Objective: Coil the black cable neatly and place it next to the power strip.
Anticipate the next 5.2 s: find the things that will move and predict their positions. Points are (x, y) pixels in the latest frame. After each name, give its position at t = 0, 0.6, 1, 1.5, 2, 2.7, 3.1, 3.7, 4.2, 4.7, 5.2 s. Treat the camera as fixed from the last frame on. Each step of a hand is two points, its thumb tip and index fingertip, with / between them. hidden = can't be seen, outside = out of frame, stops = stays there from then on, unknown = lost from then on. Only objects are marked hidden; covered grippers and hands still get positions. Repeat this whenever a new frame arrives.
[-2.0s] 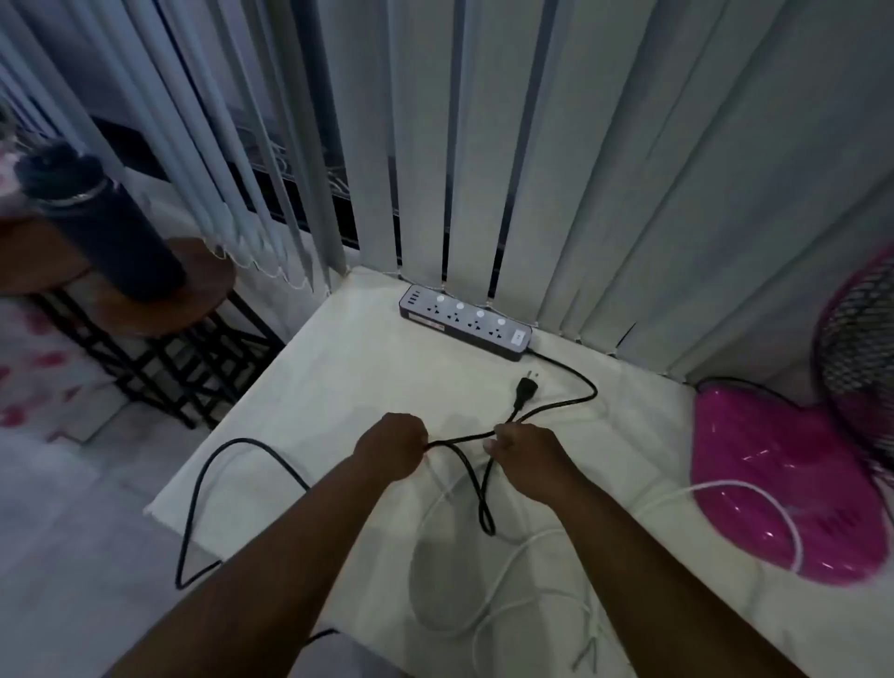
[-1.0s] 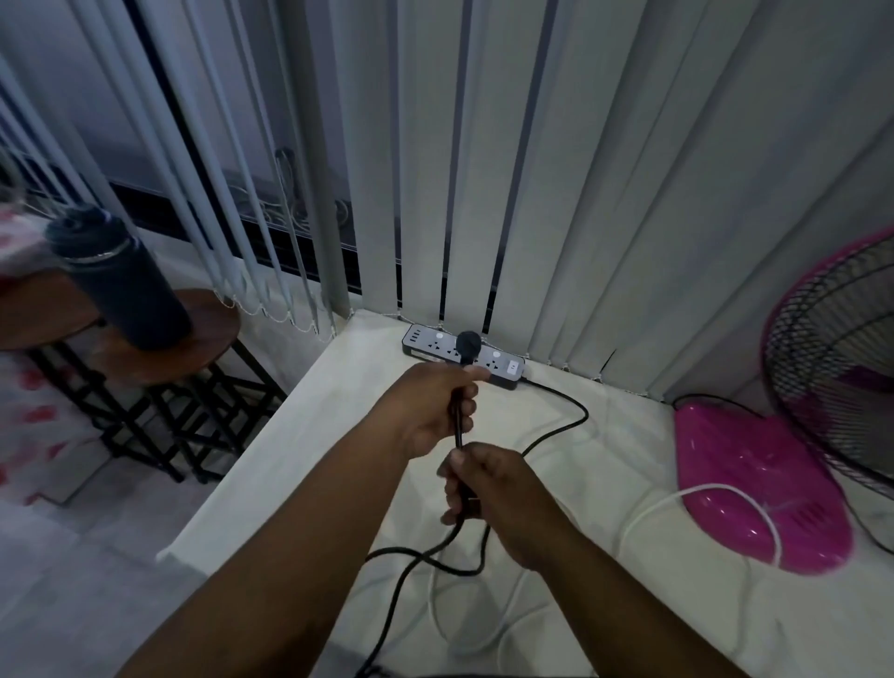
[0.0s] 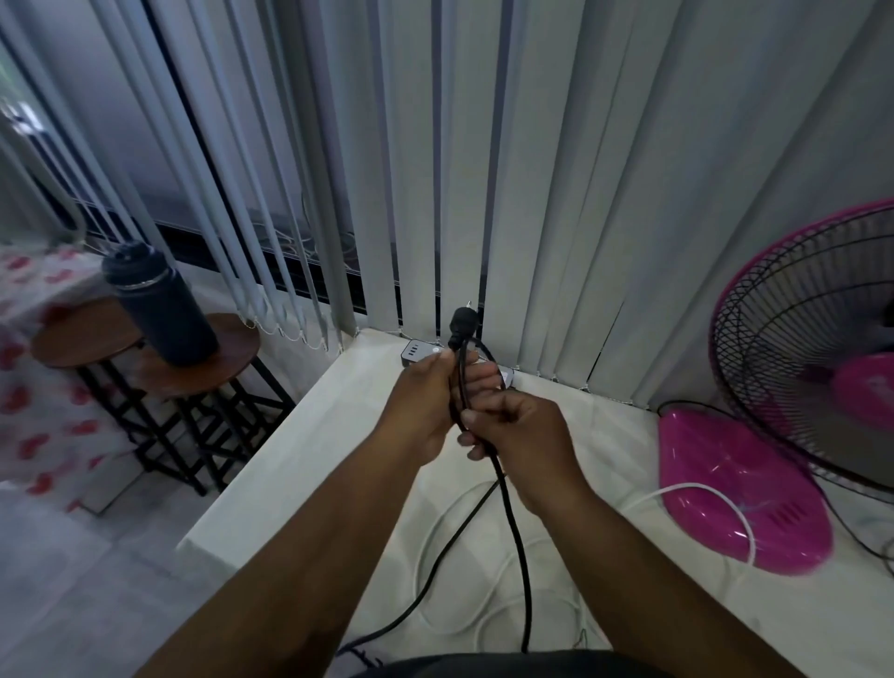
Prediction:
thick black power strip cable: (500, 478) (441, 450) (478, 446) (484, 401) (446, 390) (480, 406) (454, 367) (497, 417) (499, 421) (504, 438) (508, 431)
left hand: (449, 352)/(478, 360) (376, 290)/(392, 301) (440, 338)/(459, 358) (448, 325)/(463, 349) (423, 293)/(429, 312) (484, 328)/(497, 349) (426, 284)/(435, 295) (494, 336)/(502, 360) (506, 350)/(520, 369) (513, 363)/(521, 380) (512, 347)/(496, 362)
right hand: (465, 416)/(463, 413) (507, 530)/(525, 581) (549, 390)/(533, 376) (481, 426)/(480, 449) (537, 470)/(548, 507) (493, 368)/(489, 368) (500, 469)/(507, 520) (576, 386)/(578, 388) (528, 369)/(539, 364) (511, 380)/(538, 393) (523, 409)/(516, 391)

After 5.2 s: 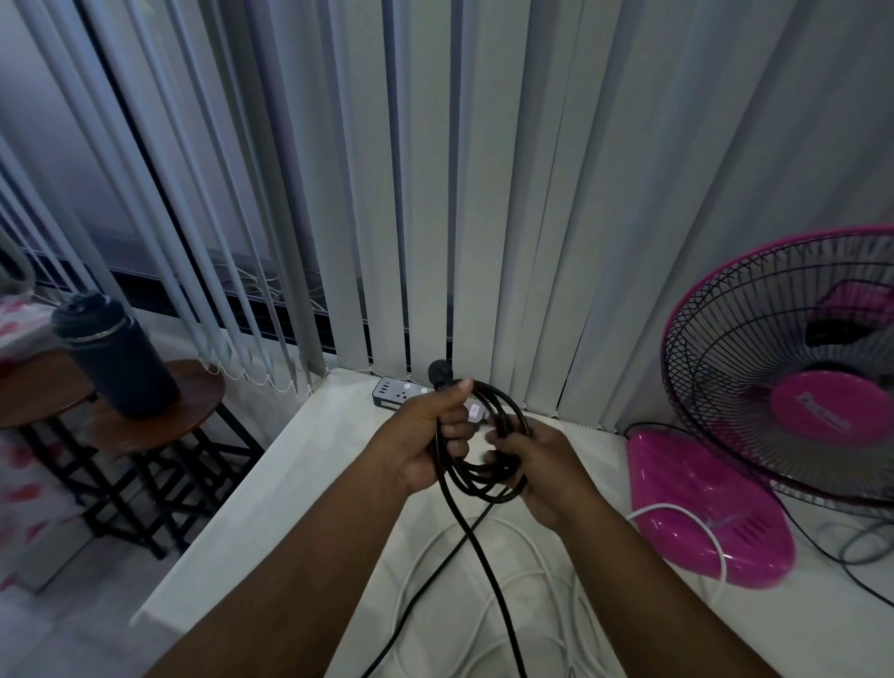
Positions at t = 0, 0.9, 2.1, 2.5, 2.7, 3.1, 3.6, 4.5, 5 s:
thick black power strip cable: (478, 468) (476, 460) (460, 449) (450, 422) (419, 394) (443, 427) (477, 426) (409, 406) (451, 399)
left hand: (476, 385)/(462, 401) (453, 363)/(461, 402) (439, 348)/(460, 390) (416, 348)/(417, 368) (367, 316)/(366, 337) (426, 353)/(428, 374) (475, 376)/(476, 398) (413, 357)/(408, 369) (447, 360)/(450, 380)
right hand: (493, 445)/(484, 427) (510, 394)/(495, 431) (473, 413)/(462, 398) (464, 494)/(472, 530) (521, 554)/(538, 581) (562, 434)/(542, 435) (484, 443)/(486, 464) (484, 398)/(492, 415) (461, 401)/(452, 388)

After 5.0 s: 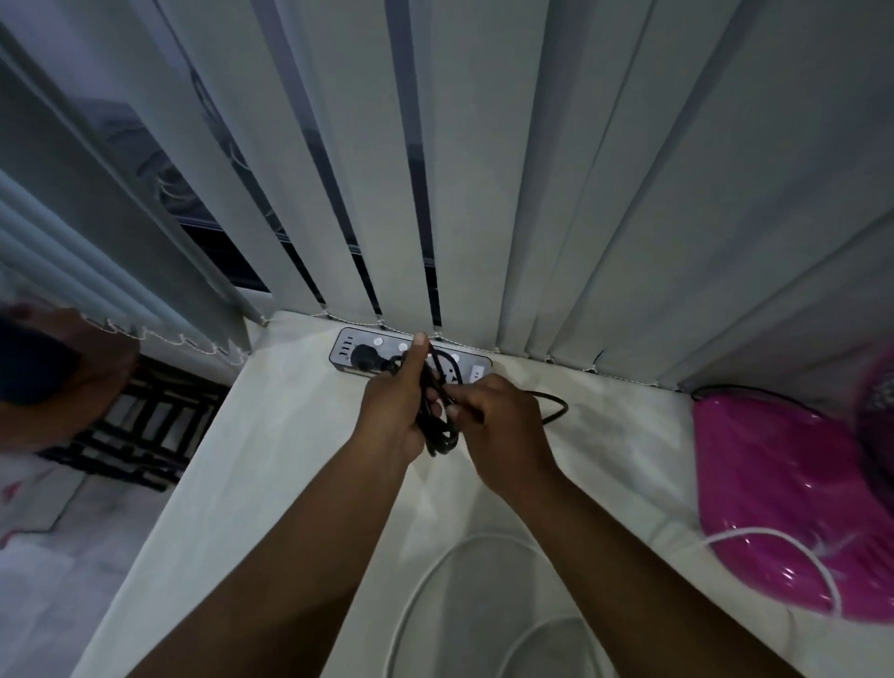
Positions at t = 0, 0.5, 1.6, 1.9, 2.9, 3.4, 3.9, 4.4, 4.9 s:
thick black power strip cable: (437, 405) (450, 411) (561, 390) (557, 377) (548, 399) (545, 408) (544, 404) (549, 398) (547, 396)
left hand: (427, 337)/(435, 368) (448, 362)/(450, 373) (551, 370)/(545, 374) (540, 357)/(539, 366) (515, 421)/(521, 359) (518, 422)/(526, 367) (510, 412)/(507, 405) (527, 392)/(520, 381) (514, 377)/(517, 373)
right hand: (454, 407)/(438, 385) (458, 449)/(471, 413) (580, 381)/(591, 338) (577, 358)/(583, 342) (564, 368)/(593, 363) (581, 393)/(578, 368) (572, 389)/(585, 384) (584, 403)/(584, 375) (578, 413)/(584, 401)

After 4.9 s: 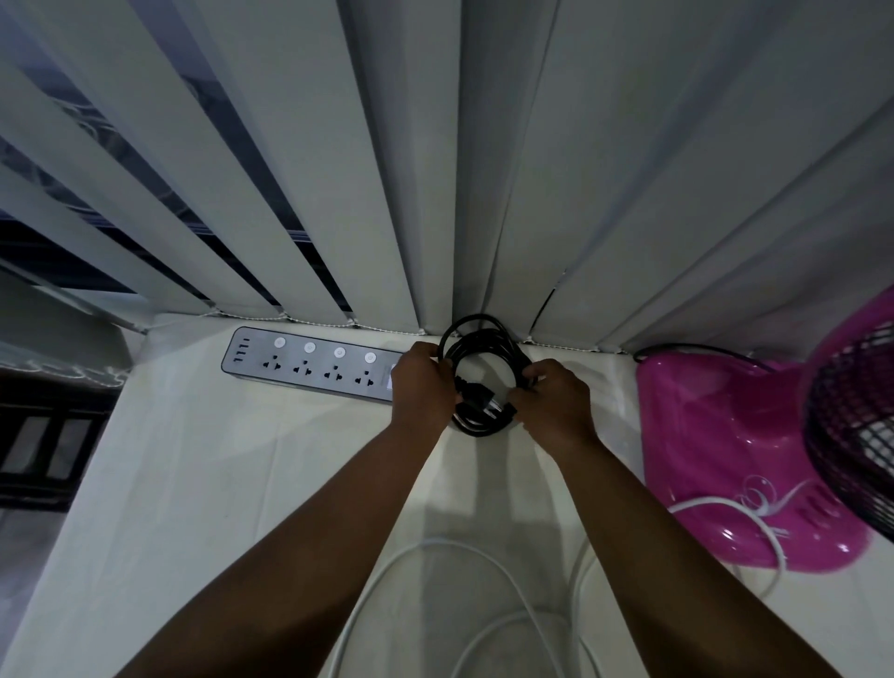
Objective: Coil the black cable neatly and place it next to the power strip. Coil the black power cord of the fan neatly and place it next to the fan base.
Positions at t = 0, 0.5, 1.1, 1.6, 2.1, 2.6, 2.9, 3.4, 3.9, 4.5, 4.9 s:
thick black power strip cable: (483, 376) (485, 375) (484, 380) (484, 376) (498, 389) stops
left hand: (441, 364)/(444, 357) (451, 372)/(444, 354) (494, 422)/(455, 354) (485, 431)/(449, 352) (488, 470)/(459, 391) (496, 593)/(464, 507) (505, 674)/(485, 602) outside/(428, 677) outside outside/(662, 674) outside
right hand: (515, 394)/(520, 380) (513, 384)/(523, 379) (519, 384)/(513, 360) (500, 405)/(521, 363) (505, 441)/(532, 389) (528, 583)/(552, 516) (553, 670)/(560, 653) outside outside outside outside

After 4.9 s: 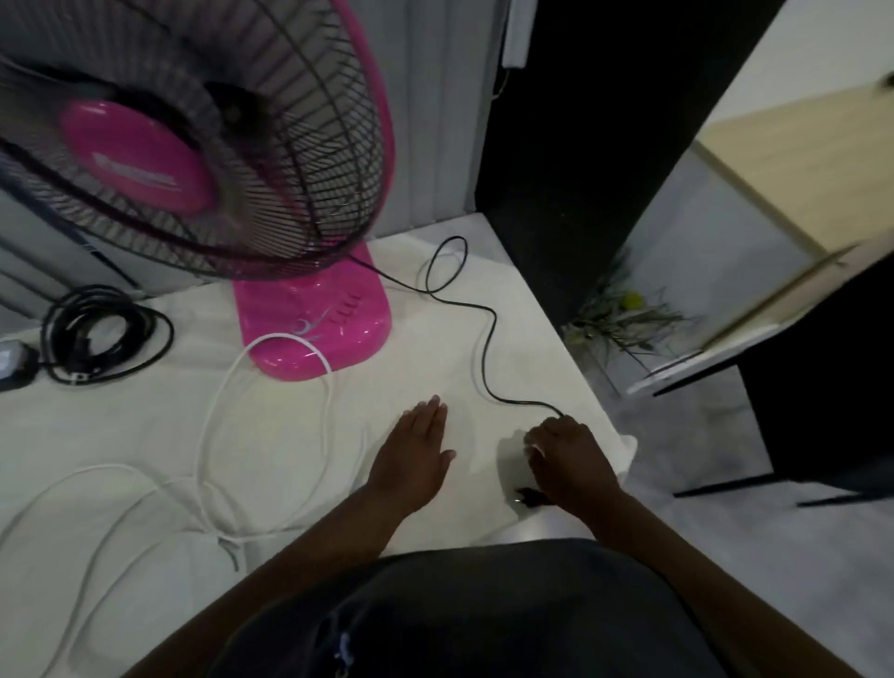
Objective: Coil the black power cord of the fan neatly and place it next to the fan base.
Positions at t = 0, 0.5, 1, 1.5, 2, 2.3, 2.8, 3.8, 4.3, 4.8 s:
thin black fan power cord: (490, 335) (486, 337) (467, 309) (480, 343) (438, 333) (439, 347) (409, 383) (405, 319) (416, 311) (431, 252)
left hand: (450, 446)/(439, 400) (497, 425)/(505, 393) (466, 349)/(487, 363) (277, 297)/(308, 312) (357, 365)/(379, 366) (362, 347)/(382, 346) (332, 329)/(341, 333) (374, 269)/(384, 274) (391, 258)/(405, 260) (405, 257)/(401, 259)
right hand: (535, 456)/(536, 453) (560, 456)/(564, 460) (482, 389)/(467, 407) (487, 407)/(494, 417) (420, 365)/(402, 364) (389, 396)/(398, 418) (482, 344)/(491, 358) (429, 335)/(428, 329) (443, 304)/(443, 294) (453, 206)/(459, 227)

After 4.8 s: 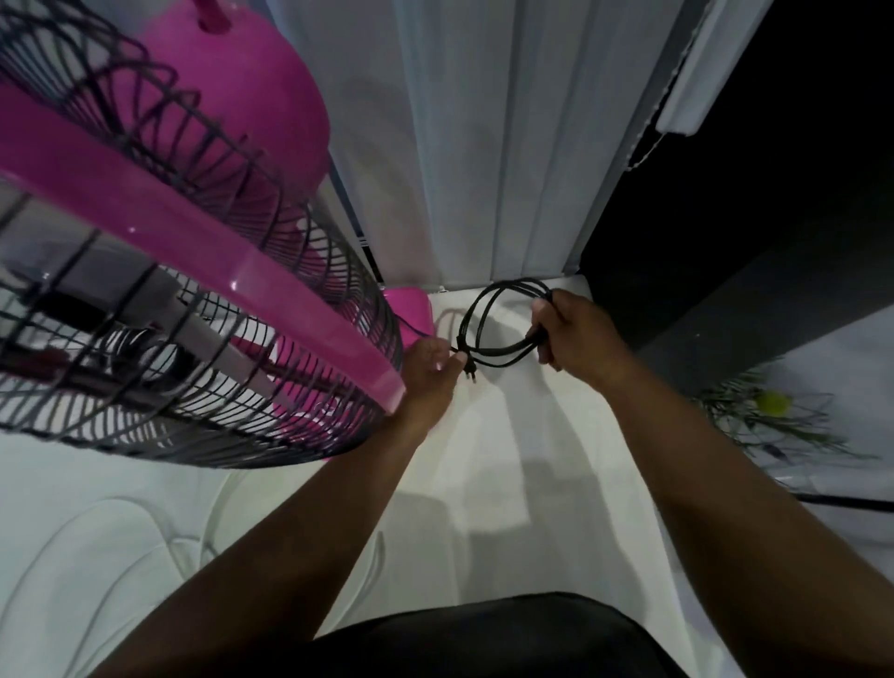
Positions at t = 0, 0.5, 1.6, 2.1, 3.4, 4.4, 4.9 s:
left hand: (457, 359)/(453, 356) (484, 368)/(480, 353) (492, 338)/(487, 326) (482, 323)/(475, 315) (484, 311)/(487, 301) (488, 330)/(487, 329) (494, 354)/(491, 326)
right hand: (536, 301)/(538, 330) (539, 296)/(542, 314) (522, 297)/(537, 313) (529, 297)/(522, 295) (527, 339)/(520, 332) (518, 332)/(516, 314) (529, 341)/(526, 323)

